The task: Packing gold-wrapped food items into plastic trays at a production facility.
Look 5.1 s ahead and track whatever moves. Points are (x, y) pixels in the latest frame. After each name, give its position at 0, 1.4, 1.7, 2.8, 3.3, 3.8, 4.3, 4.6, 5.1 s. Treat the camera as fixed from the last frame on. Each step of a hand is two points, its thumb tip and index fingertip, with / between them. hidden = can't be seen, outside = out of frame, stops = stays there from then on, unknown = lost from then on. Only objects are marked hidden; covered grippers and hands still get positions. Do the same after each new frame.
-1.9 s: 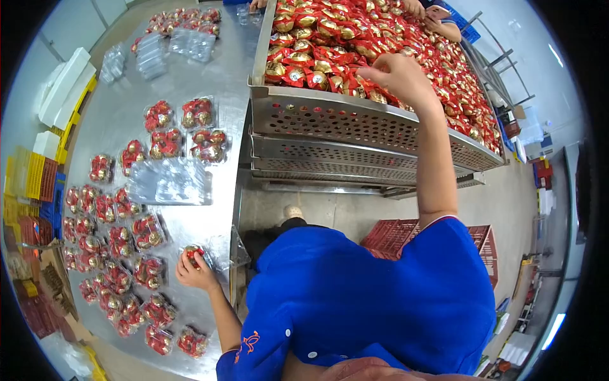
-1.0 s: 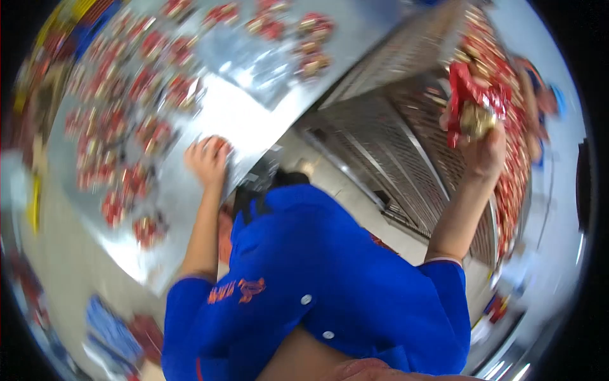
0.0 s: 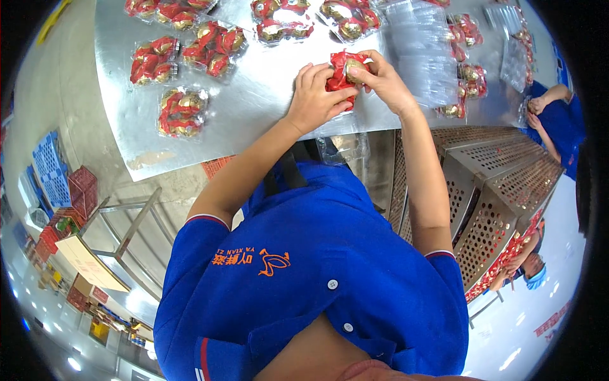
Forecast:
clear plastic clamshell tray: (341, 92) (331, 93) (336, 90) (335, 102) (334, 99) (324, 99) stops
gold egg in red wrapper: (353, 70) (335, 84) (346, 86) (342, 90) (344, 96) (336, 86) stops
left hand: (348, 106)/(355, 94) (350, 104)/(330, 65) (346, 98)/(340, 67) (338, 95)/(340, 74) (328, 74)/(336, 59) (296, 67)/(297, 56) (298, 79)/(294, 77) (294, 103)/(289, 101) (305, 113)/(305, 103)
right hand: (350, 70)/(354, 61) (332, 68)/(326, 60) (357, 87)/(355, 61) (344, 149)/(352, 138) (346, 115)/(349, 84) (347, 106)/(338, 82) (333, 90)/(336, 71) (335, 90)/(335, 70) (340, 101)/(339, 78)

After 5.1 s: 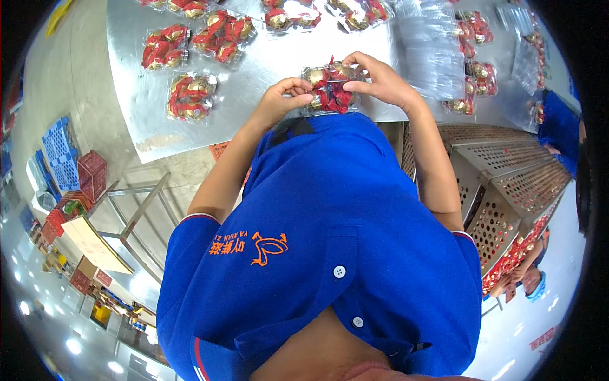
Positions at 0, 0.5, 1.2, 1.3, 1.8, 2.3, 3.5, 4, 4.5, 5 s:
clear plastic clamshell tray: (330, 89) (329, 88) (323, 89) (324, 89) (326, 88) (325, 89) (323, 109) (338, 151) (344, 159) (332, 154)
gold egg in red wrapper: (343, 73) (341, 73) (338, 73) (339, 73) hidden hidden (347, 81) (364, 144) (351, 128) (338, 114)
left hand: (312, 100)/(312, 91) (314, 101)/(317, 90) (303, 90)/(295, 82) (294, 85)/(279, 67) (326, 77)/(317, 57) (327, 76)/(311, 53) (304, 64)/(313, 66) (339, 127)/(348, 123) (349, 135)/(357, 133) (323, 145)/(339, 127)
right hand: (346, 89)/(346, 67) (346, 88)/(345, 67) (336, 81)/(340, 64) (336, 81)/(341, 67) (334, 81)/(338, 67) (328, 68)/(323, 63) (374, 98)/(370, 92) (375, 146)/(374, 124) (370, 143)/(379, 136) (346, 120)/(350, 107)

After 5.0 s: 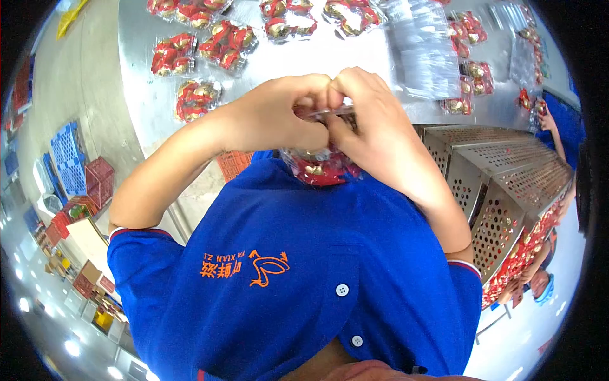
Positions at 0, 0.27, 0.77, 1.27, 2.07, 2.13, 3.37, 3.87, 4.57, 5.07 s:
clear plastic clamshell tray: (324, 148) (311, 131) (333, 74) (348, 92) (366, 134) (367, 134) (316, 58) outside outside outside
gold egg in red wrapper: (330, 111) (325, 106) (358, 51) (381, 86) (391, 117) (391, 117) (337, 36) hidden hidden hidden
left hand: (316, 140)/(330, 122) (294, 102)/(288, 99) (288, 85)/(294, 53) (303, 117)/(295, 98) (360, 170)/(359, 104) (360, 170)/(361, 108) (314, 47)/(299, 31) outside (412, 93)/(417, 82) (422, 68)/(419, 60)
right hand: (336, 115)/(339, 101) (365, 87)/(356, 65) (385, 87)/(375, 75) (392, 90)/(383, 74) (388, 134)/(395, 117) (389, 134)/(398, 118) (399, 76)/(396, 58) (379, 134)/(384, 122) (382, 179)/(389, 173) (470, 266)/(474, 264)

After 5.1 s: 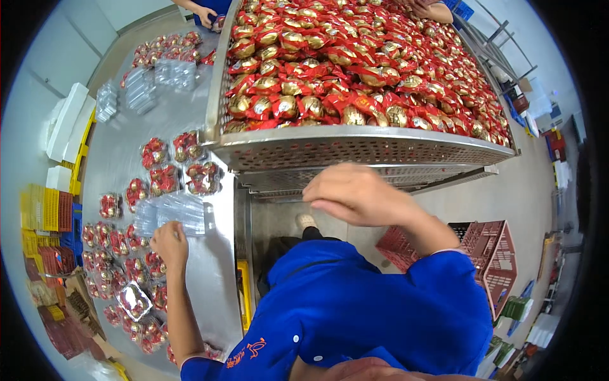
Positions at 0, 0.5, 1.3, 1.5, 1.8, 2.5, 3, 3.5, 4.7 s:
clear plastic clamshell tray: hidden (118, 262) (232, 288) (232, 285) (227, 280) (218, 275) (218, 277) (201, 275) (213, 275)
gold egg in red wrapper: hidden (341, 58) (214, 249) (218, 268) (204, 268) (208, 265) (201, 271) hidden (203, 269)
left hand: (181, 227)/(178, 227) (131, 284)/(132, 283) (239, 286)/(215, 286) (236, 280)/(210, 280) (230, 276)/(206, 281) (225, 274)/(207, 278) (220, 275)/(203, 276) (210, 273)/(196, 269) (209, 268)/(197, 267)
right hand: (319, 203)/(317, 194) (346, 72)/(340, 45) (220, 258)/(209, 228) (218, 265)/(216, 258) (199, 263)/(200, 262) (211, 269)/(206, 257) (209, 269)/(201, 268) (209, 284)/(200, 280) (252, 242)/(239, 206)

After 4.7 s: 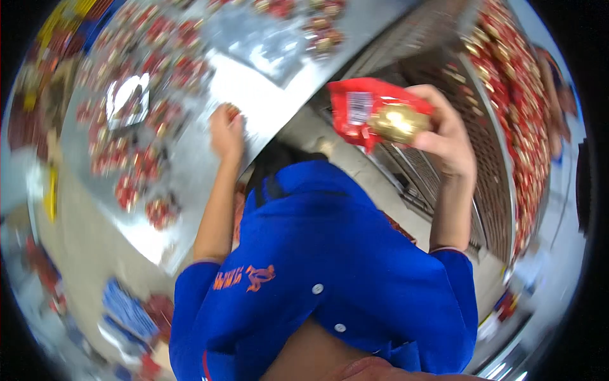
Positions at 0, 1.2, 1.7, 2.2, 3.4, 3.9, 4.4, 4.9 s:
clear plastic clamshell tray: (237, 126) (243, 123) (239, 122) (231, 124) (226, 140) (234, 137) (242, 131) (238, 130)
gold egg in red wrapper: (392, 120) (237, 110) (236, 110) (231, 114) (230, 135) (235, 131) hidden hidden
gold egg in red wrapper: hidden hidden hidden hidden (486, 89) (511, 98) (240, 111) (229, 117)
left hand: (239, 117)/(227, 107) (244, 117)/(231, 103) (245, 111)/(234, 106) (233, 128)/(228, 107) (233, 132)/(223, 117) (241, 144)/(235, 130) (246, 147)/(236, 127) (250, 147)/(240, 130)
right hand: (413, 133)/(398, 92) (254, 118)/(253, 113) (238, 129)/(241, 122) (491, 110)/(495, 98) (489, 78)/(499, 71) (509, 115)/(502, 70) (241, 107)/(231, 101) (239, 116)/(231, 111)

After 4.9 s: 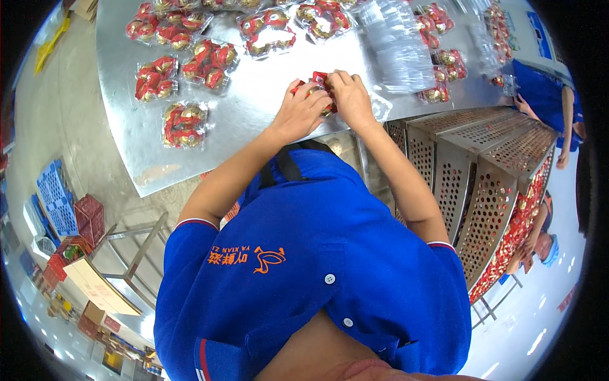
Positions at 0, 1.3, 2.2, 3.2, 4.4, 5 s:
clear plastic clamshell tray: (325, 100) (306, 90) (301, 83) (304, 82) (328, 109) (318, 103)
gold egg in red wrapper: hidden hidden (516, 236) (521, 243) (347, 83) (336, 54)
left hand: (322, 122)/(330, 102) (314, 78)/(309, 64) (305, 76)/(303, 62) (306, 75)/(305, 61) (331, 85)/(326, 80) (330, 96)/(328, 87)
right hand: (335, 90)/(332, 80) (513, 226)/(521, 220) (517, 247)/(519, 235) (522, 248)/(521, 237) (348, 87)/(351, 75) (339, 59)/(342, 46)

